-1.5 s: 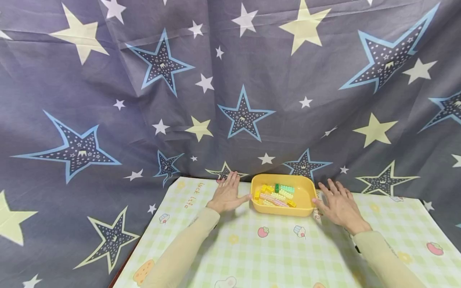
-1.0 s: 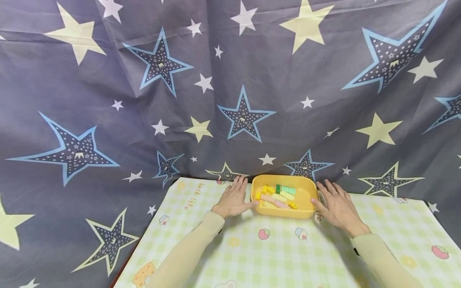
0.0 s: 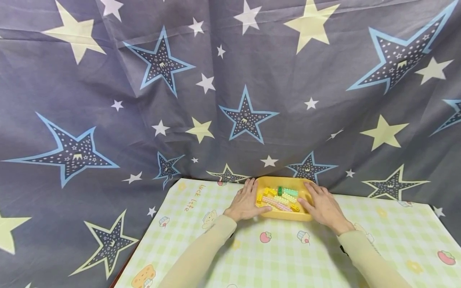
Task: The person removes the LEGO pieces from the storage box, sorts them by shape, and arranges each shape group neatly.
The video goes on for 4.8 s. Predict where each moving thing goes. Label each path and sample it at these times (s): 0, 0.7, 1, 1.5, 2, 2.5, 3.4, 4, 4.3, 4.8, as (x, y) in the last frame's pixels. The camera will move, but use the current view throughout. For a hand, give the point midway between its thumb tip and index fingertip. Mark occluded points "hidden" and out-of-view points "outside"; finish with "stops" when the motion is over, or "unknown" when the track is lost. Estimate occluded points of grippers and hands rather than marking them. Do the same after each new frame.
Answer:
pale yellow long LEGO brick: (289, 198) (289, 198) (289, 198) (289, 198) (288, 197) (289, 197) (282, 195) (275, 206) (270, 220) (267, 230)
right hand: (295, 189) (289, 190) (288, 193) (287, 199) (286, 202) (286, 202) (281, 204) (273, 216) (268, 230) (263, 238)

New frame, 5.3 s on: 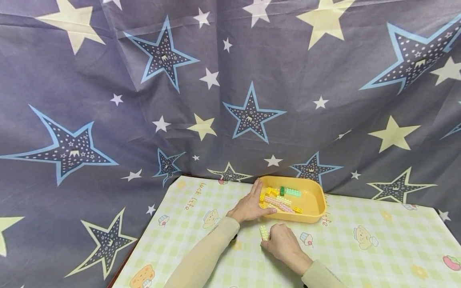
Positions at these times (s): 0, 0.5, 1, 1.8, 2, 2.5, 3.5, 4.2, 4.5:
mint green long LEGO brick: (293, 192) (293, 192) (293, 192) (293, 192) (291, 191) (294, 192) (291, 191) (288, 195) (286, 201)
right hand: (260, 245) (257, 244) (273, 216) (287, 188) (290, 189) (292, 193) (288, 193) (285, 200) (284, 206)

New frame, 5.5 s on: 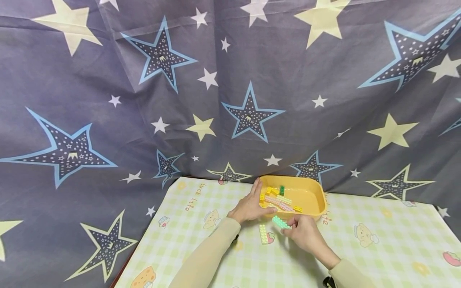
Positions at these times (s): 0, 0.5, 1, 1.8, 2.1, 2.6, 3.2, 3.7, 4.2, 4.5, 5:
mint green long LEGO brick: (281, 223) (278, 231) stops
right hand: (277, 229) (275, 237) (272, 242) (283, 219) (289, 208) (289, 199) (285, 201) stops

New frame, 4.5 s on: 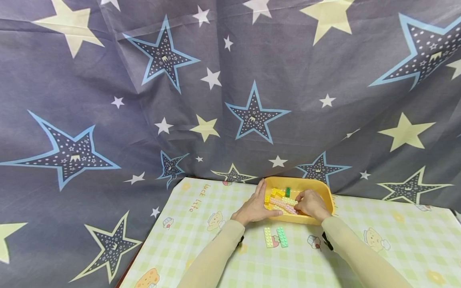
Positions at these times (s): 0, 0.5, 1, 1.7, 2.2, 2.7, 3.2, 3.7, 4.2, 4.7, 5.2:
pale yellow long LEGO brick: (290, 202) (292, 199) (293, 201) (296, 202) (295, 212) (297, 224) (298, 233) (297, 236) stops
right hand: (289, 205) (290, 204) (292, 206) (294, 209) (294, 219) (295, 230) (296, 240) (296, 247) (292, 249) (291, 234) (289, 209)

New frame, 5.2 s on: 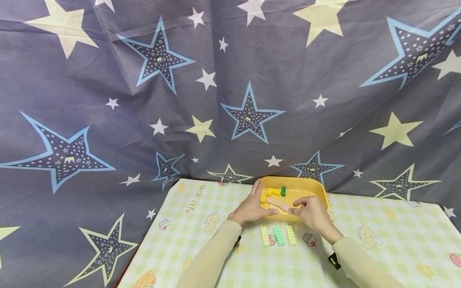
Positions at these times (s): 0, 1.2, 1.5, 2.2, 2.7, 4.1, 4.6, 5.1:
peach long LEGO brick: (274, 202) (274, 201) (274, 201) (274, 200) (278, 199) (293, 202) (302, 213) (309, 228)
right hand: (285, 208) (275, 203) (274, 203) (273, 202) (276, 200) (293, 207) (302, 218) (308, 234)

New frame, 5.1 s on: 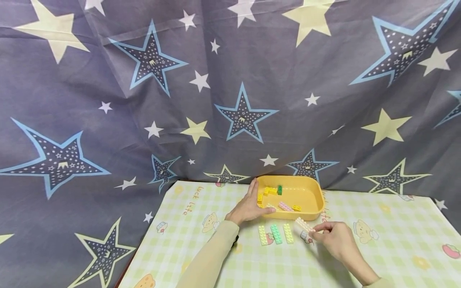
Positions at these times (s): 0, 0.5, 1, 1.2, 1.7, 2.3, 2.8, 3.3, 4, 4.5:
peach long LEGO brick: (305, 226) (304, 234) stops
right hand: (304, 231) (304, 239) (303, 242) (303, 243) (303, 231) (296, 206) (289, 206) stops

